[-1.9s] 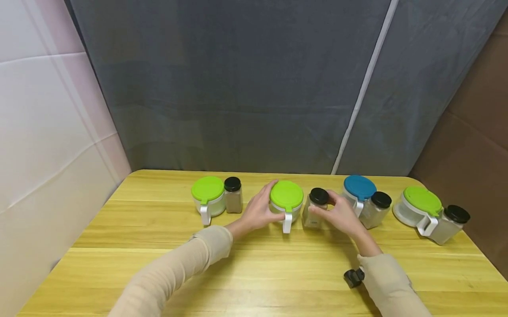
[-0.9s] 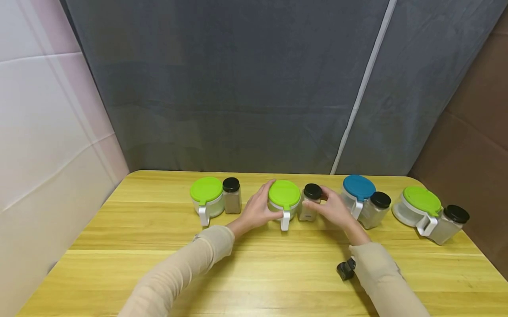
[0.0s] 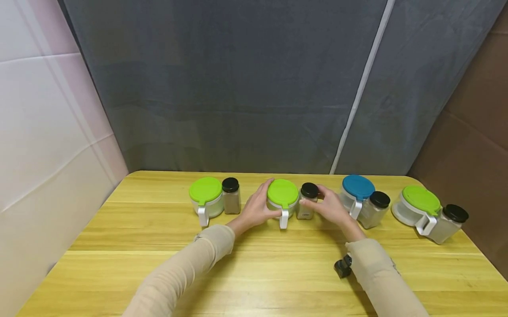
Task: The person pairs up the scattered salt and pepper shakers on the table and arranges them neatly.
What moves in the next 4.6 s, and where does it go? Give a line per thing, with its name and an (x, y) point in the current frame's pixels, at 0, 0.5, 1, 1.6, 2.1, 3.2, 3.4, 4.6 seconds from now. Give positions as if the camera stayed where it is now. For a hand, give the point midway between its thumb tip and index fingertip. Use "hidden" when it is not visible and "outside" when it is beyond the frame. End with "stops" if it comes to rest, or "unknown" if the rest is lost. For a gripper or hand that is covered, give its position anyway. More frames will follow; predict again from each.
left hand: (267, 193) (266, 194) (267, 193) (267, 188) (285, 181) (338, 194) (337, 191) (323, 185)
right hand: (293, 193) (292, 193) (292, 193) (295, 193) (312, 189) (384, 196) (383, 197) (370, 204)

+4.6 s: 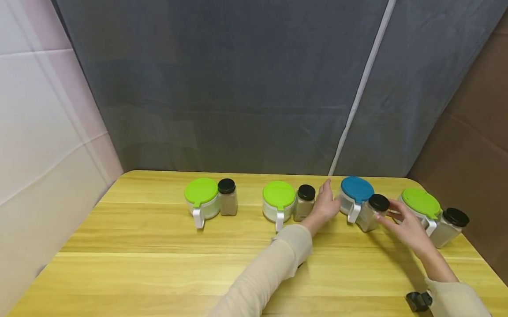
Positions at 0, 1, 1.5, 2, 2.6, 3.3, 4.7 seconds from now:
blue-lidded seasoning pot: (355, 196) (355, 195) (356, 195) (357, 200) (357, 201) (356, 204) (363, 220)
black-capped glass shaker: (373, 213) (373, 212) (373, 212) (376, 215) (377, 215) (378, 217) (400, 224)
left hand: (322, 186) (331, 189) (337, 190) (339, 192) (340, 195) (339, 197) (345, 210)
right hand: (369, 207) (366, 209) (365, 208) (364, 210) (365, 209) (365, 212) (387, 218)

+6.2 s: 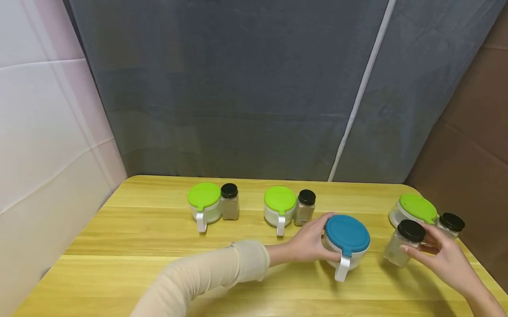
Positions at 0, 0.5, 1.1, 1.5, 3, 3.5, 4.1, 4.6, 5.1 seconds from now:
blue-lidded seasoning pot: (346, 243) (335, 247) (316, 250) (305, 250) (246, 250) (229, 253) (209, 258) (197, 258) (191, 257)
black-capped glass shaker: (404, 243) (401, 250) (386, 251) (376, 252) (335, 259) (317, 260) (296, 265) (278, 265) (258, 264)
left hand: (329, 233) (318, 236) (300, 241) (290, 240) (232, 240) (215, 244) (196, 249) (182, 250) (177, 249)
right hand: (392, 233) (390, 240) (377, 242) (365, 243) (323, 250) (305, 252) (282, 257) (264, 258) (245, 257)

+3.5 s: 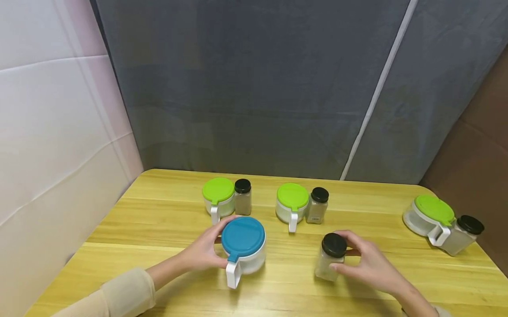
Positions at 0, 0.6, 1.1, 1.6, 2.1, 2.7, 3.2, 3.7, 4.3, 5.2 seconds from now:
blue-lidded seasoning pot: (244, 247) (224, 250) (212, 250) (207, 249) (203, 249) (201, 248) stops
black-capped glass shaker: (330, 257) (310, 261) (291, 260) (272, 258) (258, 258) (244, 257) (237, 254) (232, 252) stops
left hand: (229, 237) (211, 241) (198, 242) (193, 241) (189, 241) (188, 241) (187, 241) (187, 241) (185, 241) (181, 239)
right hand: (318, 248) (295, 252) (277, 253) (259, 251) (245, 251) (231, 250) (224, 248) (218, 246) stops

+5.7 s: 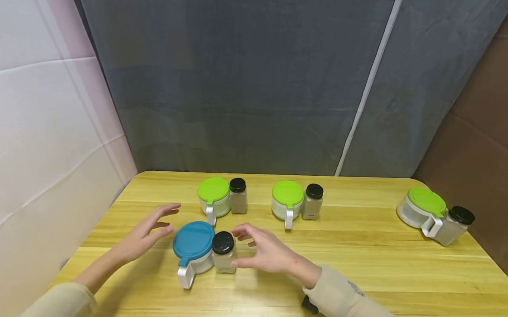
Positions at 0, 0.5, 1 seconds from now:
left hand: (168, 215) (192, 190) unknown
right hand: (222, 244) (249, 233) unknown

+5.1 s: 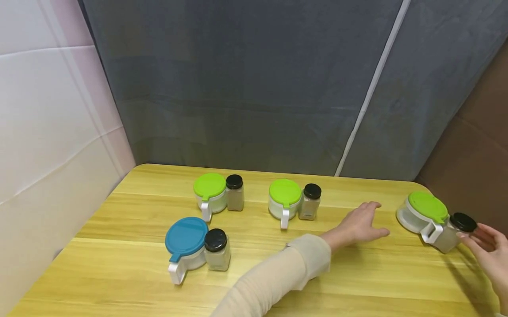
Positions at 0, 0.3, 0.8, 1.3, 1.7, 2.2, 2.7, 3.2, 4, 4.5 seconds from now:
left hand: (372, 217) (373, 215) (381, 213) (385, 215) (387, 218) (390, 219) (394, 217) (401, 210) (405, 207) (407, 215)

